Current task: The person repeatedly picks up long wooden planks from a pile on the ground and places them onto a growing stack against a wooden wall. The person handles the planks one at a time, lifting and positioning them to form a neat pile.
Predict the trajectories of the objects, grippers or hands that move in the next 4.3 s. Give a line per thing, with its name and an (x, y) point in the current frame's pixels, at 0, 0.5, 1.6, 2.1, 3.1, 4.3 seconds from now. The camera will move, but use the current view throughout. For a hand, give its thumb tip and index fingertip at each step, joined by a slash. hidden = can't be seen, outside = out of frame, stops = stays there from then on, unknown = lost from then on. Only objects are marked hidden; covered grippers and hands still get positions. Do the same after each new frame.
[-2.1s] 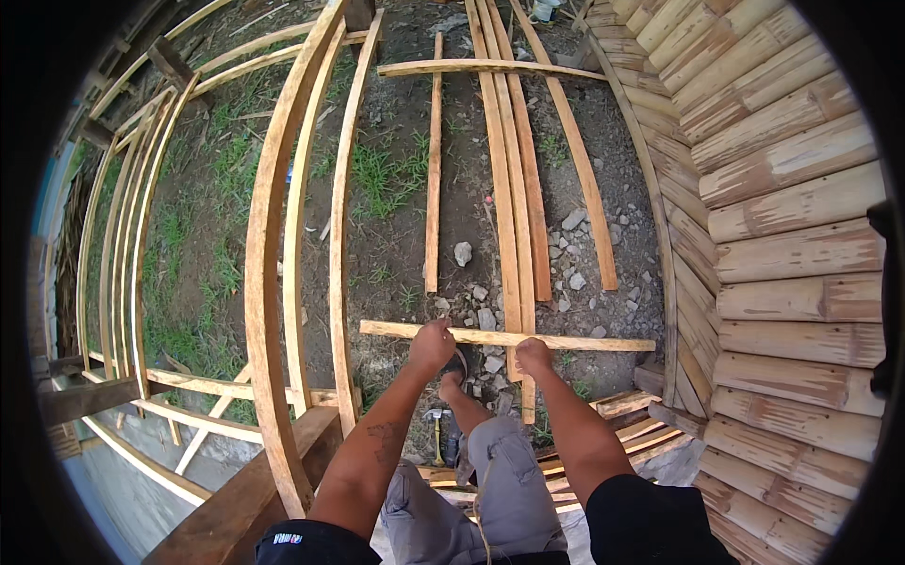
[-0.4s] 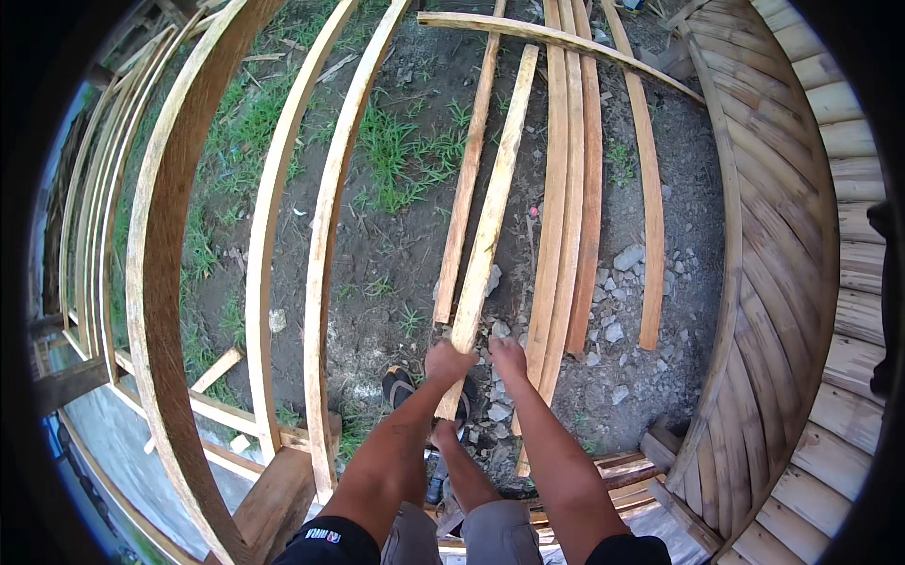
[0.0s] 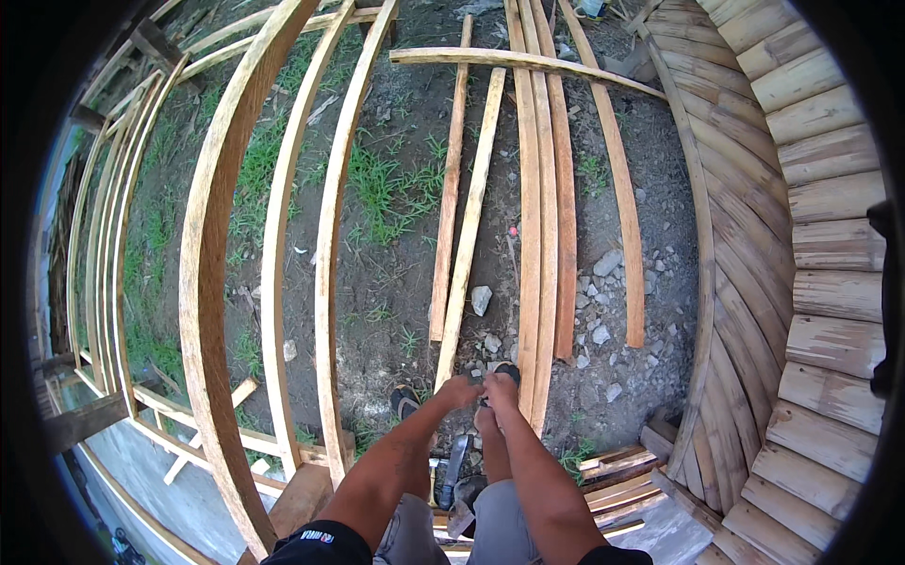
longer light-brown wooden plank: (530, 61) (530, 61) (530, 61) (523, 82) (505, 96) outside
left hand: (484, 390)/(466, 388) (486, 284)/(482, 293) (454, 73)/(448, 66) (460, 101)/(458, 94) (399, 211)/(385, 201) outside
right hand: (487, 371)/(484, 382) (516, 277)/(514, 275) (509, 94)/(506, 100) (551, 84)/(553, 104) (468, 110)/(500, 124) outside

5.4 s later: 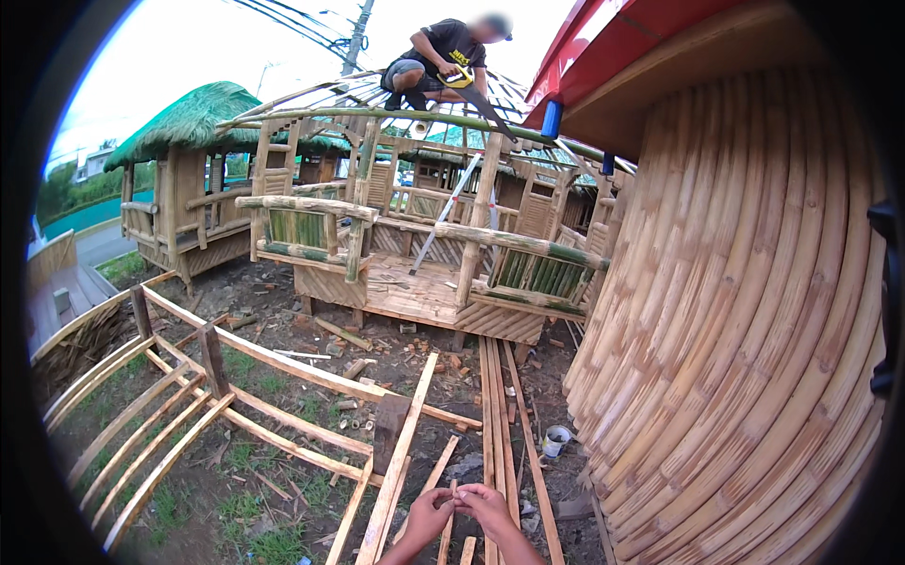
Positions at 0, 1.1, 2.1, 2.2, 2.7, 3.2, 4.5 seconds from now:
left hand: (451, 503)/(449, 493) (418, 495)/(416, 487) (409, 505)/(405, 497) (407, 508)/(404, 500) (403, 512)/(399, 505) (405, 532)/(385, 513) (408, 548)/(395, 535)
right hand: (461, 493)/(457, 489) (442, 480)/(439, 480) (437, 490)/(433, 490) (436, 493)/(432, 493) (432, 495)/(429, 495) (425, 498)/(421, 498) (418, 501)/(416, 501)

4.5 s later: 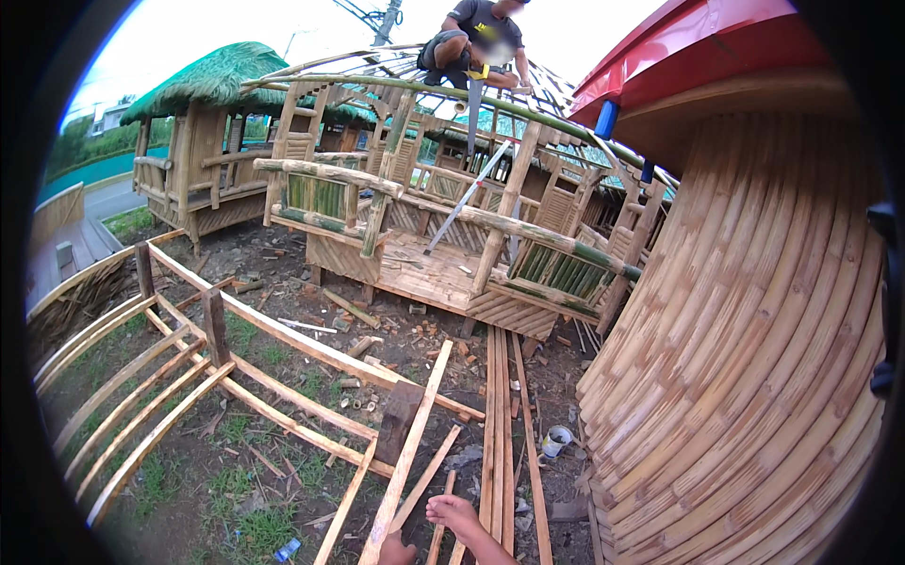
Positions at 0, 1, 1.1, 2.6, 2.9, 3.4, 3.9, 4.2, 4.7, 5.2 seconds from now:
left hand: (412, 545)/(399, 530) outside/(362, 564) outside/(363, 563) outside outside/(353, 564) outside/(347, 557) outside/(348, 558) outside/(348, 558) outside outside
right hand: (432, 501)/(429, 501) (376, 528)/(388, 523) (374, 528)/(386, 522) (372, 558)/(367, 544) outside/(367, 549) (380, 558)/(375, 553) (379, 558)/(373, 553) (376, 557)/(371, 549) outside/(362, 548) outside

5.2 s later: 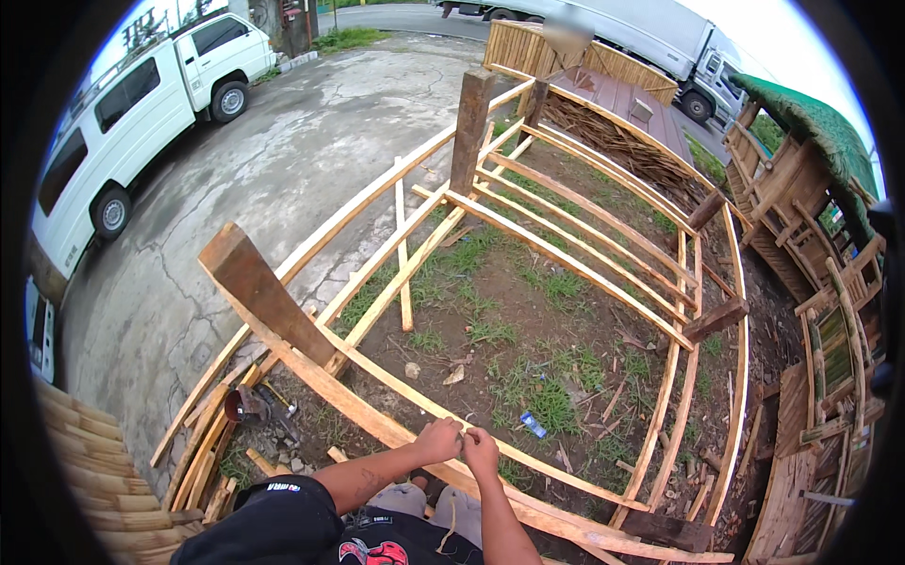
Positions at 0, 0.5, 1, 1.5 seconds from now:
left hand: (459, 443)/(458, 429) (346, 463)/(342, 453) (251, 413)/(250, 410) (166, 333)/(168, 332)
right hand: (467, 435)/(468, 431) (369, 433)/(365, 431) (237, 393)/(238, 396) (167, 327)/(167, 330)

